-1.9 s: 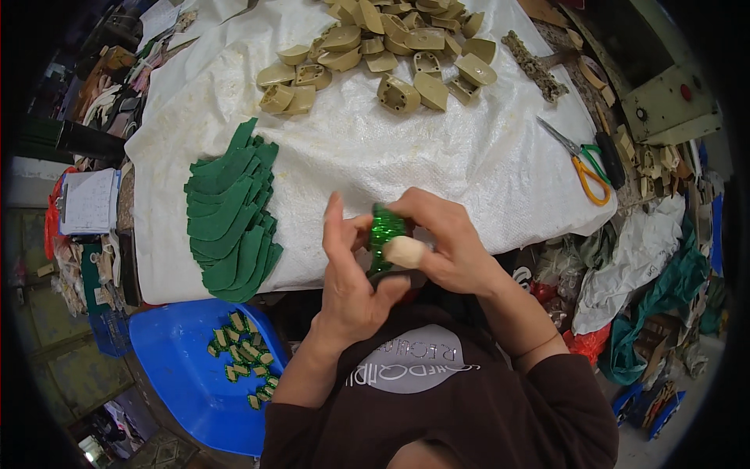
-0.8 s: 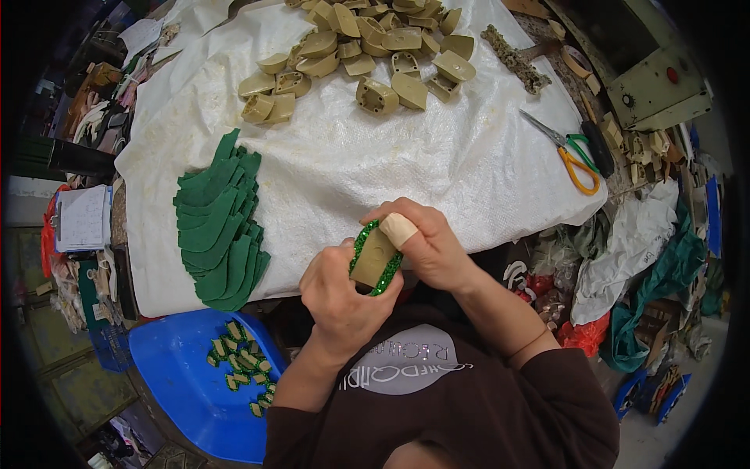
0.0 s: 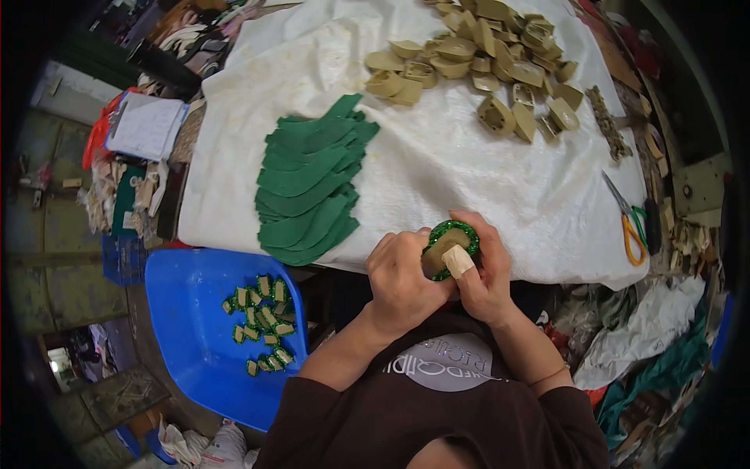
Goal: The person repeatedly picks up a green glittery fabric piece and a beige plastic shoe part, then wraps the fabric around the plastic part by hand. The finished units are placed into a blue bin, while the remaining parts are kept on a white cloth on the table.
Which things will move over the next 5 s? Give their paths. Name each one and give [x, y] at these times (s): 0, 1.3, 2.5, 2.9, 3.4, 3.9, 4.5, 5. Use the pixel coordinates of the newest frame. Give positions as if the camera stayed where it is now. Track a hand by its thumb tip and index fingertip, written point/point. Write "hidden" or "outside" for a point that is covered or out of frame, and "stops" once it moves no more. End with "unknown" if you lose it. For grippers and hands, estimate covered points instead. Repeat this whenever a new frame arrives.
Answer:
green glitter fabric strip: hidden [352, 134] [425, 212] [421, 210] [433, 232] [430, 235] [450, 232] [444, 251]
beige plastic heel: [496, 116] [496, 116] [498, 175] [486, 174] [467, 257] [457, 248] [451, 242] [464, 257]
left hand: [460, 258]/[430, 235] [315, 236]/[302, 203] [406, 212]/[423, 191] [399, 210]/[421, 191] [422, 236]/[454, 219] [419, 246]/[439, 217] [430, 250]/[435, 228] [455, 254]/[446, 243]
right hand: [447, 259]/[446, 215] [410, 167]/[388, 153] [516, 190]/[512, 157] [508, 188]/[501, 157] [478, 250]/[491, 240] [466, 249]/[470, 229] [469, 268]/[461, 249] [464, 274]/[461, 254]

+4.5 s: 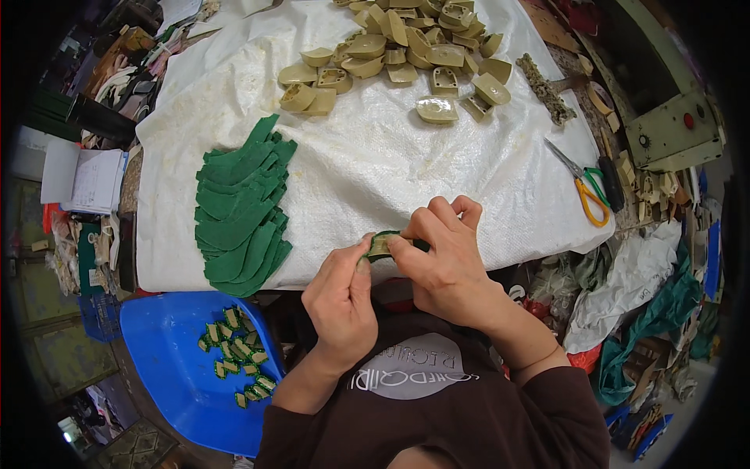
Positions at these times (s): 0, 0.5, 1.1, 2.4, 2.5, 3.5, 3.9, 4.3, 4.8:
green glitter fabric strip: [381, 237] [376, 259] [356, 205] [403, 257] [403, 255] [398, 245] [400, 228] [385, 239] [394, 256]
beige plastic heel: [384, 246] [399, 260] [341, 236] [403, 273] [402, 271] [408, 249] [432, 234] [406, 257] [414, 261]
left hand: [363, 260]/[365, 235] [388, 259]/[376, 250] [349, 260]/[345, 257] [394, 280]/[388, 285] [393, 279]/[389, 283] [410, 262]/[397, 255] [400, 285]/[396, 229] [385, 257]/[380, 213] [380, 265]/[374, 206]
right hand: [411, 269]/[396, 253] [404, 277]/[393, 259] [402, 279]/[399, 254] [413, 273]/[396, 236] [409, 273]/[394, 233] [413, 261]/[415, 236] [425, 262]/[431, 188] [404, 280]/[399, 232] [397, 270]/[378, 246]

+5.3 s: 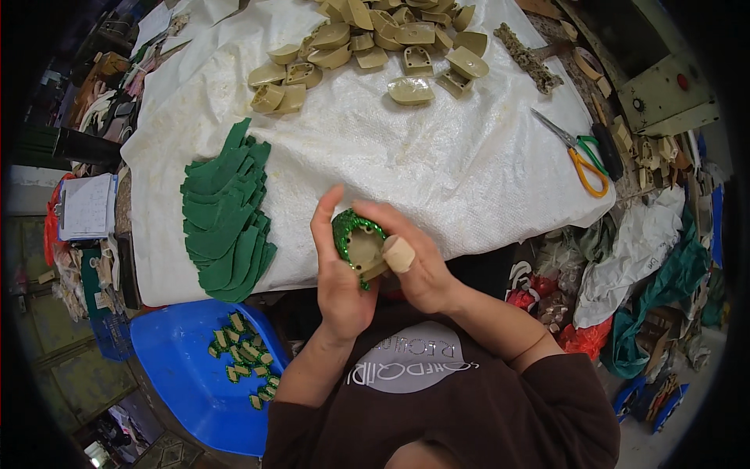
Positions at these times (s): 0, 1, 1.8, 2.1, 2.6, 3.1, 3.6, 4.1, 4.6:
green glitter fabric strip: [352, 227] [380, 280] [388, 256] [370, 221] [233, 320] hidden hidden hidden hidden
beige plastic heel: [363, 249] [382, 262] [375, 244] [370, 245] [232, 325] hidden hidden hidden hidden
green glitter fabric strip: hidden hidden hidden hidden [221, 237] [214, 234] [203, 231] [289, 247] [320, 210]
beige plastic heel: [410, 91] [410, 91] [410, 91] [410, 91] [410, 91] [410, 91] [410, 91] [410, 91] [394, 101]
left hand: [336, 248]/[336, 189] [384, 279]/[374, 228] [393, 247]/[355, 231] [385, 244]/[349, 234] [246, 320]/[217, 319] [242, 288]/[224, 266] [237, 268]/[223, 238] [271, 249]/[319, 212] [301, 209]/[323, 178]
right hand: [375, 251]/[354, 210] [388, 234]/[396, 240] [398, 208]/[359, 213] [382, 237]/[358, 207] [289, 236]/[257, 217] [283, 199]/[251, 202] [289, 185]/[247, 183] [366, 212]/[341, 202] [414, 109]/[409, 92]

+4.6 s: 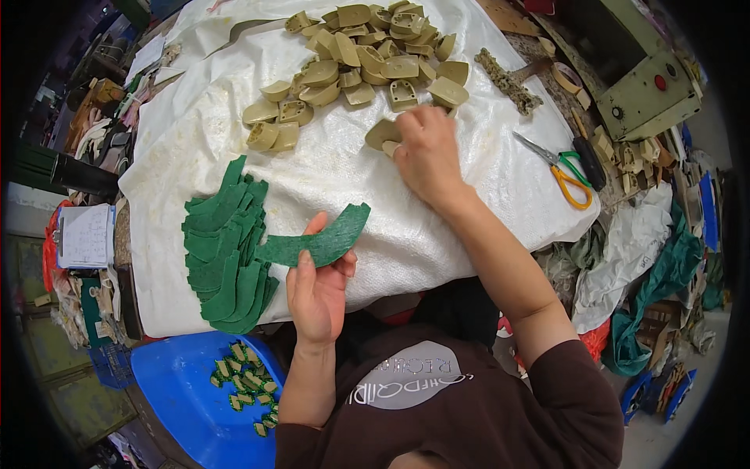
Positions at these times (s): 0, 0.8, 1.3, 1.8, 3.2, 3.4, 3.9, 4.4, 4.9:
green glitter fabric strip: [319, 245] [327, 271] [324, 294] [336, 278] [332, 237] [350, 248] [389, 271] [378, 275] [395, 281]
beige plastic heel: [383, 136] [364, 291] [362, 292] [355, 278] [324, 269] [336, 288] [379, 287] [375, 289] [385, 279]
left hand: [301, 245]/[320, 214] [327, 280]/[346, 246] [331, 298]/[346, 253] [332, 284]/[340, 267] [331, 289]/[324, 288] [340, 301]/[333, 311] [379, 302]/[381, 305] [373, 300]/[359, 303] [380, 292]/[374, 292]
right hand: [402, 141]/[397, 125] [380, 275]/[378, 273] [378, 275]/[370, 270] [393, 292]/[379, 289] [380, 307]/[368, 283] [396, 273]/[388, 254] [418, 281]/[389, 269] [394, 278]/[379, 255] [388, 266]/[367, 236]

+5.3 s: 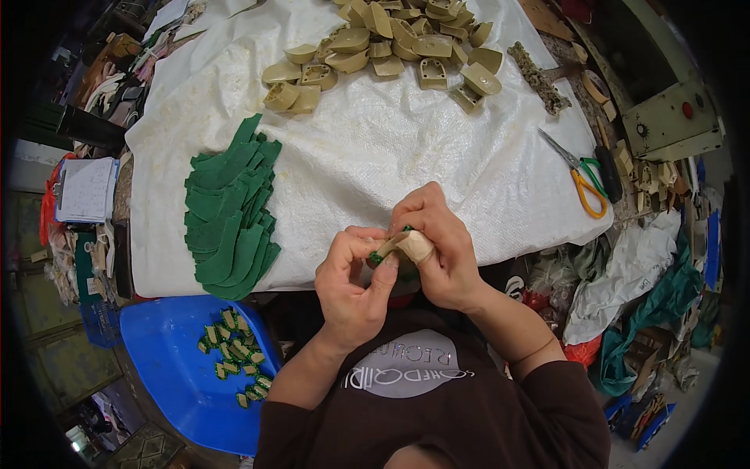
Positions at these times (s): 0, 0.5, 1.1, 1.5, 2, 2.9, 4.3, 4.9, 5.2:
green glitter fabric strip: [381, 253] [398, 241] [368, 254] [387, 248] [363, 232] [389, 244] [394, 261] [307, 278] [227, 326]
beige plastic heel: [390, 246] [383, 244] [387, 268] [395, 275] [371, 259] [378, 248] [383, 255] [302, 285] [224, 328]
left hand: [392, 259]/[380, 251] [384, 262]/[376, 257] [371, 262]/[376, 208] [349, 289]/[364, 199] [344, 247]/[339, 196] [402, 274]/[357, 213] [394, 255]/[366, 240] [325, 286]/[279, 272] [234, 325]/[208, 324]
right hand: [398, 243]/[392, 230] [411, 271]/[399, 226] [390, 298]/[394, 234] [401, 243]/[373, 235] [401, 262]/[362, 226] [391, 258]/[385, 220] [406, 226]/[375, 219] [337, 267]/[315, 233] [272, 245]/[245, 236]

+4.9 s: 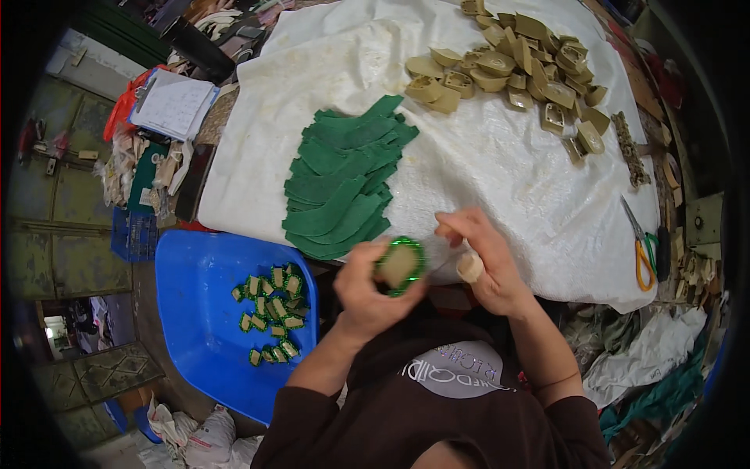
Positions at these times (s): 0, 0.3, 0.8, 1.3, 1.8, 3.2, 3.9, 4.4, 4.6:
green glitter fabric strip: [405, 260] [283, 281] hidden hidden hidden hidden hidden hidden hidden
beige plastic heel: [398, 265] [279, 282] hidden hidden hidden hidden hidden hidden hidden
green glitter fabric strip: [328, 216] [328, 216] [324, 196] [330, 199] [331, 176] [448, 206] [460, 219] [467, 234] [468, 239]
beige plastic heel: [591, 137] [591, 137] [591, 137] [591, 137] [591, 137] [590, 167] [577, 253] [499, 260] [496, 259]
left hand: [417, 273]/[384, 245] [290, 283]/[264, 272] [368, 248]/[363, 210] [349, 242]/[350, 215] [350, 232]/[350, 202] [436, 213]/[448, 182] [440, 217]/[465, 201] [456, 241]/[483, 221] [460, 248]/[482, 223]
right hand: [447, 258]/[439, 220] [386, 218]/[364, 200] [381, 189]/[359, 175] [382, 204]/[370, 190] [383, 188]/[372, 172] [572, 181]/[594, 140] [558, 261]/[587, 230] [499, 257]/[516, 248] [493, 258]/[510, 246]

